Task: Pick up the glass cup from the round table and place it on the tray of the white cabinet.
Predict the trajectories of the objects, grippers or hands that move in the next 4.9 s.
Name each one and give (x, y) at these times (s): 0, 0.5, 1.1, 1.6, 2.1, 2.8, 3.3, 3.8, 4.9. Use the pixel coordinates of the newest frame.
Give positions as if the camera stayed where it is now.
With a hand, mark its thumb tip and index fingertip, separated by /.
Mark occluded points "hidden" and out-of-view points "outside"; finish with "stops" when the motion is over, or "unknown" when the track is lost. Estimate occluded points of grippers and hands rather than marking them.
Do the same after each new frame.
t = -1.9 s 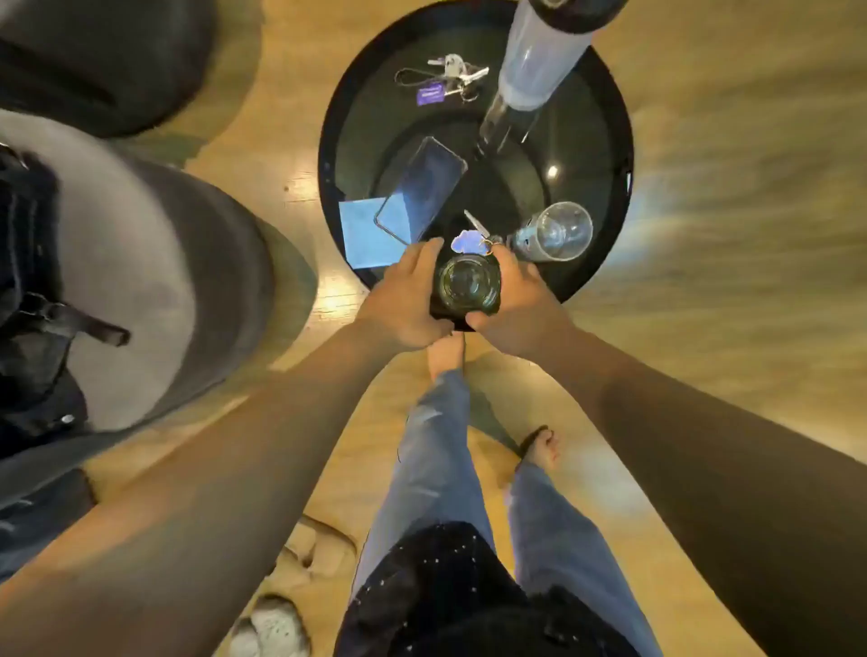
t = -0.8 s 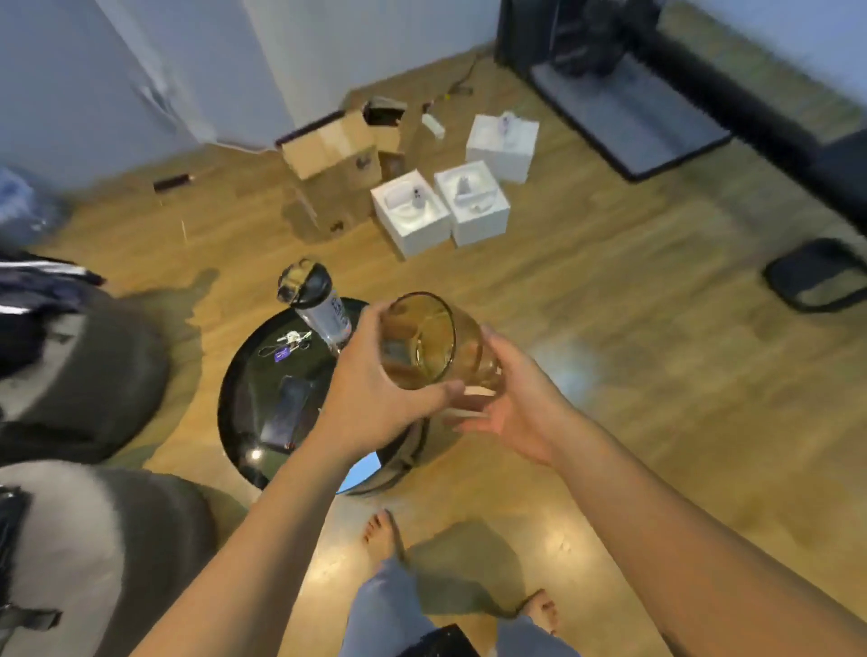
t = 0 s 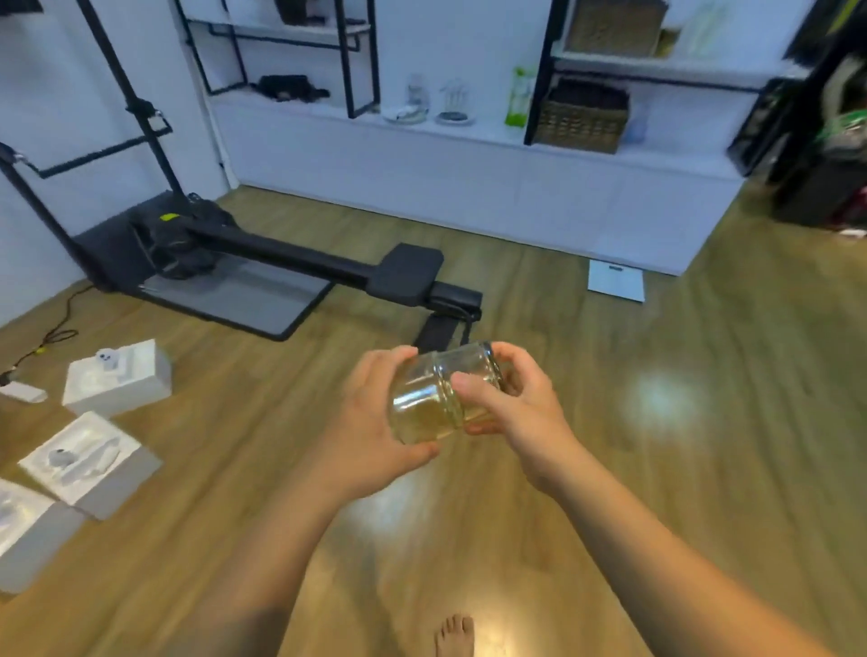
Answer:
clear tinted glass cup: (443, 392) (610, 207) (568, 120) (562, 81) (529, 52) (488, 55) (465, 67) (460, 91) (460, 92)
left hand: (441, 450)/(420, 350) (603, 245)/(587, 192) (579, 134)/(571, 114) (568, 94)/(564, 76) (536, 62)/(523, 45) (492, 59)/(485, 45) (467, 67)/(462, 60) (460, 84)/(460, 85) (466, 52)/(468, 54)
right hand: (453, 382)/(474, 352) (605, 190)/(633, 182) (562, 128)/(562, 112) (556, 85)/(559, 74) (530, 56)/(526, 42) (486, 61)/(486, 50) (465, 73)/(463, 64) (458, 94)/(458, 91) (472, 60)/(478, 57)

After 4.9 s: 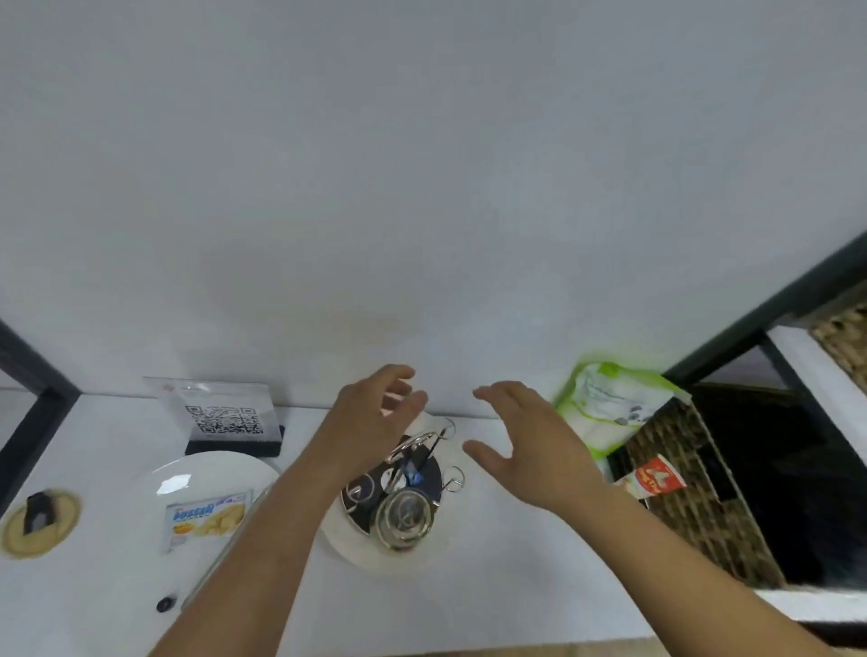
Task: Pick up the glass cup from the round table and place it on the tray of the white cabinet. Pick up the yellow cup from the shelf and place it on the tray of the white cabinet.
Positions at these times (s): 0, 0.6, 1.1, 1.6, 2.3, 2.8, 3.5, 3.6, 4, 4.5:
left hand: (425, 391)/(421, 373) outside unknown
right hand: (465, 441)/(473, 391) outside unknown

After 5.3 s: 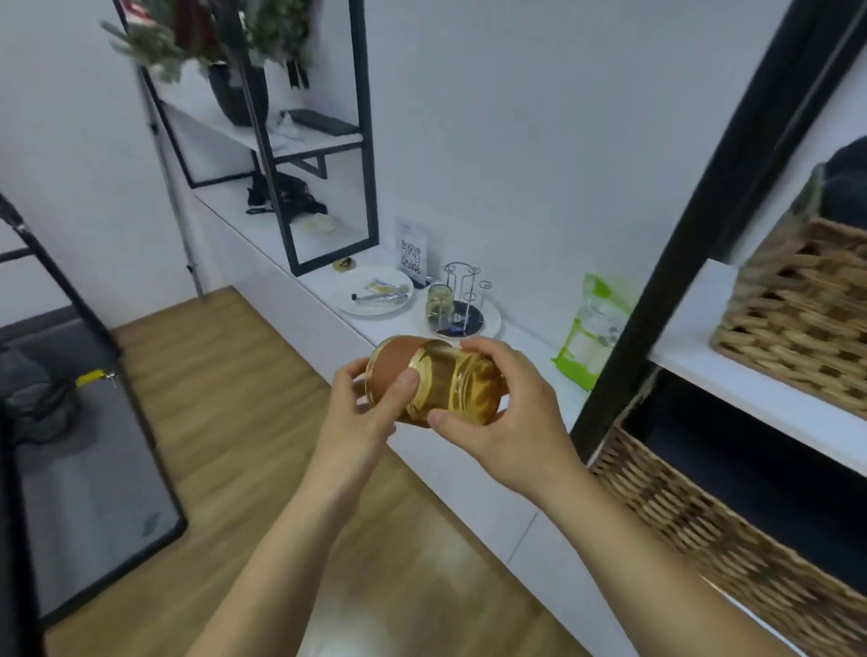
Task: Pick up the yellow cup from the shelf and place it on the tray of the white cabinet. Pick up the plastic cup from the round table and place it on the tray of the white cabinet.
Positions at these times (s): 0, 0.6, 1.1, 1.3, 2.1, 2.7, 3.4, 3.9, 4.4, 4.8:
yellow cup with brown band: (433, 383) (444, 255) (475, 234) (477, 246) (471, 257) (472, 233) hidden hidden hidden hidden
left hand: (414, 373)/(383, 356) (431, 268)/(435, 255) (452, 257)/(462, 249) (456, 261)/(456, 267) (458, 264)/(462, 266) (544, 316)/(573, 304) unknown
right hand: (431, 416)/(458, 341) (435, 268)/(454, 248) (472, 255)/(495, 245) (473, 269)/(496, 259) (467, 285)/(501, 274) (551, 340)/(592, 330) unknown

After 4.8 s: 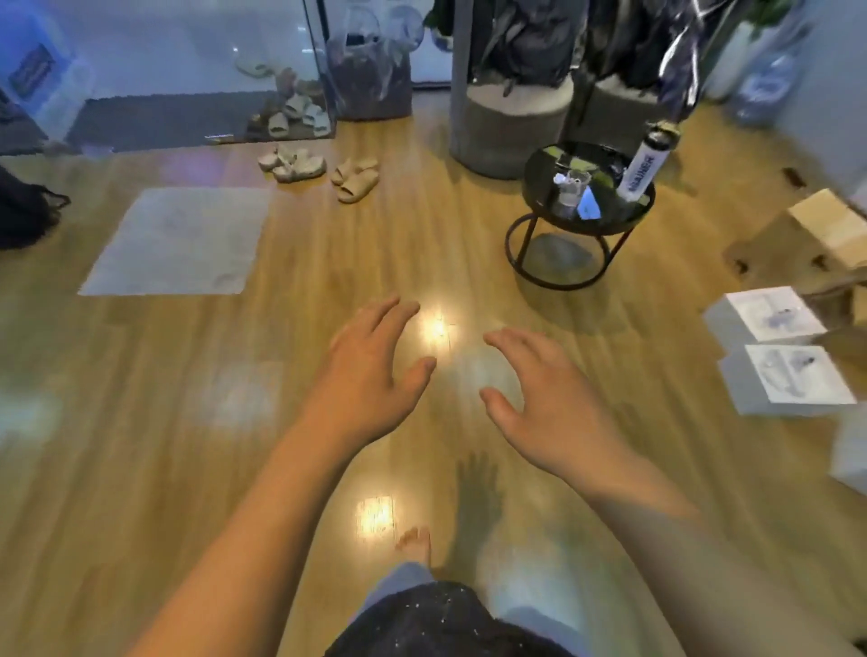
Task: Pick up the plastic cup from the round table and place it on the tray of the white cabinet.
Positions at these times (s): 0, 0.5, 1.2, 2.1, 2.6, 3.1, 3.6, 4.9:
clear plastic cup: (570, 190) (570, 190) (570, 190) (570, 190) (577, 188) (645, 125) (753, 123) hidden
left hand: (429, 357)/(412, 302) (583, 114)/(580, 80) (597, 28)/(600, 10) (591, 128)/(597, 124) (571, 165)/(582, 171) (632, 119)/(657, 119) (741, 92)/(757, 125) unknown
right hand: (486, 390)/(487, 337) (603, 150)/(611, 120) (608, 54)/(617, 37) (597, 149)/(614, 140) (571, 181)/(587, 178) (638, 93)/(667, 110) (712, 82)/(767, 129) unknown

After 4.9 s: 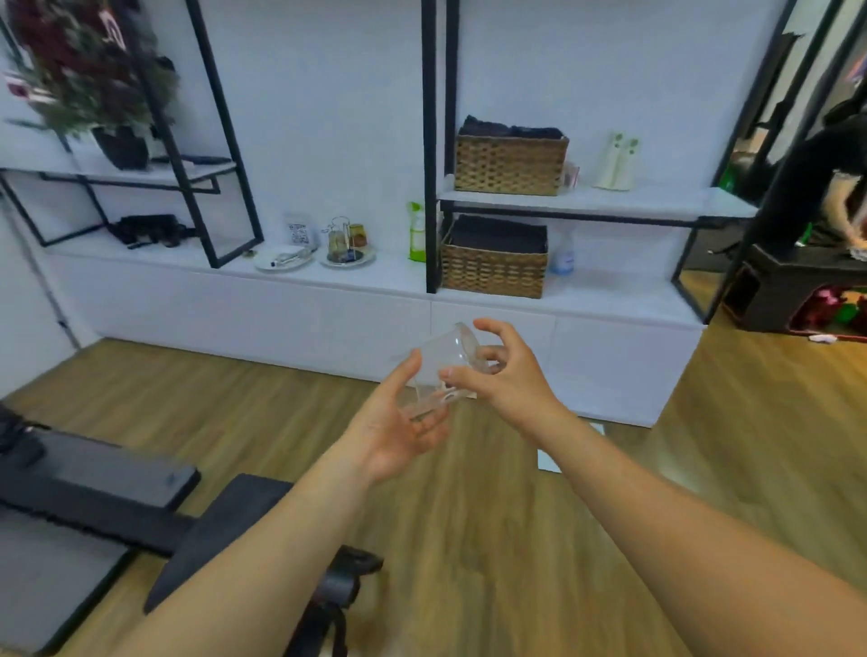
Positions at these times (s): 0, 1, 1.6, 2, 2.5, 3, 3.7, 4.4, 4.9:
clear plastic cup: (442, 368) (361, 237) (311, 202) (313, 191) (319, 214) (321, 230) stops
left hand: (426, 354)/(436, 372) (347, 229)/(342, 230) (309, 202)/(303, 192) (307, 194)/(302, 183) (307, 214)/(304, 204) (317, 223)/(318, 223) (327, 228)/(324, 223) stops
right hand: (435, 373)/(470, 321) (352, 229)/(361, 216) (306, 201)/(307, 191) (308, 193)/(312, 180) (316, 216)/(317, 204) (320, 233)/(324, 225) (340, 228)/(346, 224) (343, 220)/(346, 216) (323, 236)/(329, 230)

